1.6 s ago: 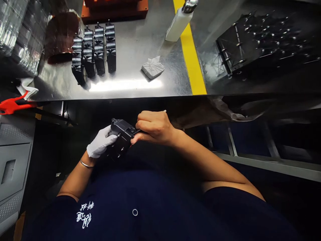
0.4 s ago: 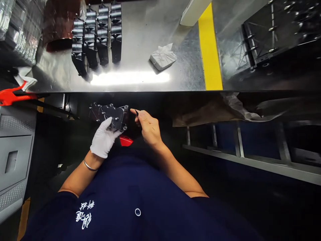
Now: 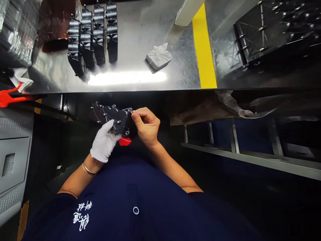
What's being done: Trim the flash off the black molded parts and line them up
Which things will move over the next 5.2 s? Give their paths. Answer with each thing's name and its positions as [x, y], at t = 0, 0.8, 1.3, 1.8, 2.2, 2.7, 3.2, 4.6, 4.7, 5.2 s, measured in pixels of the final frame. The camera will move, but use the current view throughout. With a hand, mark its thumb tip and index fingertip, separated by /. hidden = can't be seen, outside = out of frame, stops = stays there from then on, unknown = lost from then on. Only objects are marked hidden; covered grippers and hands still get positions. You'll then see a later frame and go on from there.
black molded plastic part: [111, 119] [112, 119] [111, 122] [109, 121] [112, 120] [120, 127] [107, 118] [117, 124] [115, 125] [119, 130]
slim trimming knife: [134, 114] [135, 115] [136, 125] [137, 134] [138, 130] [161, 116] [148, 120] [138, 112] [150, 113] [148, 119]
left hand: [113, 120]/[117, 115] [112, 122]/[114, 117] [113, 139]/[116, 120] [115, 132]/[119, 118] [116, 130]/[119, 121] [109, 123]/[109, 134] [108, 116]/[110, 108] [111, 122]/[117, 116] [110, 121]/[115, 116] [114, 124]/[118, 122]
right hand: [133, 114]/[132, 116] [134, 117]/[133, 119] [134, 127]/[130, 132] [129, 145]/[140, 138] [129, 140]/[143, 136] [142, 123]/[140, 104] [131, 118]/[129, 119] [136, 116]/[135, 121] [134, 115]/[136, 120] [136, 129]/[146, 133]

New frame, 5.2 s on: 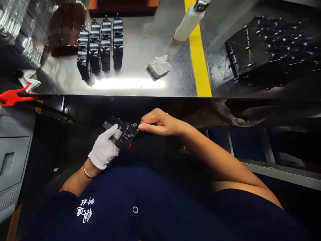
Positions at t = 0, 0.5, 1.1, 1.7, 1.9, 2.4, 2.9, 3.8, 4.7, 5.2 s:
black molded plastic part: [122, 131] [106, 119] [113, 123] [112, 125] [111, 124] [109, 122] [107, 124] [97, 122] [99, 122] [102, 124]
slim trimming knife: [150, 122] [134, 113] [134, 119] [135, 123] [135, 123] [133, 119] [133, 121] [132, 129] [151, 128] [154, 130]
left hand: [117, 126]/[121, 124] [102, 118]/[105, 110] [106, 122]/[111, 112] [109, 122]/[113, 113] [110, 122]/[113, 112] [110, 121]/[114, 113] [110, 122]/[110, 123] [112, 125]/[104, 113] [116, 125]/[112, 123] [119, 126]/[117, 122]
right hand: [140, 130]/[148, 135] [133, 115]/[129, 120] [136, 116]/[129, 121] [134, 125]/[129, 127] [135, 125]/[130, 127] [132, 121]/[126, 122] [137, 116]/[132, 122] [130, 128]/[135, 138] [131, 123]/[132, 128] [132, 133]/[136, 139]

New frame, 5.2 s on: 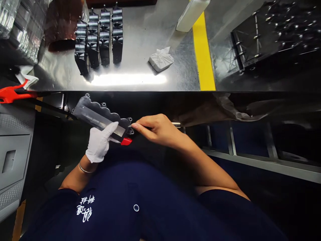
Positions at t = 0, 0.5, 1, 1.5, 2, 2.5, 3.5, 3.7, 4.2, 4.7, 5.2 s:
black molded plastic part: [102, 120] [112, 122] [113, 122] [118, 124] [120, 127] [123, 140] [125, 140] [125, 140] [124, 135] stops
slim trimming knife: [155, 125] [159, 120] [158, 120] [156, 124] [147, 124] [142, 126] [134, 130] [134, 128] [133, 123] [134, 131] [133, 128]
left hand: [120, 121]/[117, 118] [119, 123]/[122, 121] [120, 123]/[123, 120] [115, 121]/[121, 119] [115, 117]/[114, 124] [125, 125]/[120, 132] [123, 126]/[118, 131] [124, 127]/[119, 132] [120, 126]/[118, 128] [120, 124]/[116, 129] [119, 121]/[114, 128]
right hand: [132, 129]/[137, 135] [134, 129]/[142, 131] [135, 130]/[144, 133] [137, 141]/[129, 128] [131, 126]/[128, 123] [136, 122]/[127, 123] [134, 132]/[124, 127] [133, 130]/[125, 129] [133, 122]/[133, 129] [132, 129]/[134, 136] [134, 127]/[134, 134]

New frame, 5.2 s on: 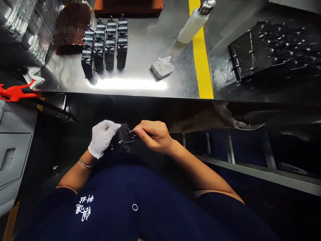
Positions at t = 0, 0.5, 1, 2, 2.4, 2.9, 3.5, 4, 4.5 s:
black molded plastic part: [123, 137] [127, 143] [124, 139] [122, 133] [122, 133] [122, 133] [125, 130] [123, 126] [126, 94]
slim trimming knife: [134, 131] [140, 140] [143, 133] [141, 124] [153, 125] [136, 130] [146, 135] [148, 126] [183, 105]
left hand: [121, 124]/[115, 130] [125, 129]/[119, 134] [123, 125]/[118, 130] [120, 114]/[117, 127] [118, 115]/[120, 127] [116, 114]/[116, 126] [120, 115]/[116, 123] [116, 107]/[115, 119] [123, 107]/[122, 106]
right hand: [135, 130]/[134, 137] [140, 141]/[149, 149] [130, 145]/[142, 140] [140, 124]/[139, 130] [136, 122]/[136, 126] [135, 129]/[134, 136] [139, 140]/[141, 143] [126, 138]/[136, 136] unknown

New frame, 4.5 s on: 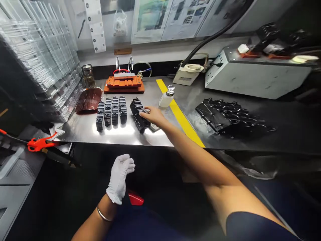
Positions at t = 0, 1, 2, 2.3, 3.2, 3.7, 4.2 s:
black molded plastic part: [131, 146] [130, 108] stops
black molded plastic part: [211, 116] [193, 120] [132, 160] [129, 156] [126, 152] [123, 153] hidden
slim trimming knife: [180, 159] [221, 127] [160, 149] [157, 139] [150, 155] hidden hidden
folded white wiping cloth: [154, 126] [154, 126] [130, 141] [130, 132] [124, 157] [136, 132] [154, 127]
left hand: [130, 158]/[128, 156] [152, 159]/[147, 154] [122, 149]/[138, 154] [118, 148]/[135, 150] [116, 147]/[133, 152] [112, 148]/[131, 153] unknown

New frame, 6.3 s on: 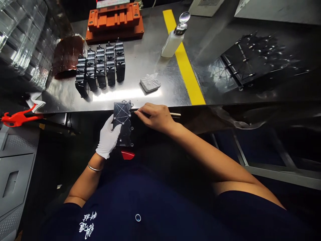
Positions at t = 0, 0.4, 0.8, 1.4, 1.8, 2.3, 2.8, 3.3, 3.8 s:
black molded plastic part: [123, 124] [123, 124] [123, 124] [127, 137] [120, 136] [112, 137] [105, 138] [107, 143] [102, 124]
slim trimming knife: [156, 112] [156, 117] [155, 118] [146, 122] [150, 131] [127, 129] [123, 140] [129, 125] [132, 135]
left hand: [121, 124]/[117, 113] [121, 124]/[116, 114] [122, 124]/[117, 114] [122, 145]/[125, 130] [106, 135]/[106, 125] unknown
right hand: [136, 113]/[138, 115] [137, 115]/[138, 118] [137, 115]/[138, 118] [135, 128]/[140, 127] [136, 126]/[141, 133] [128, 130]/[123, 126] [119, 140]/[117, 140] [126, 126]/[125, 126] [119, 133]/[122, 120]

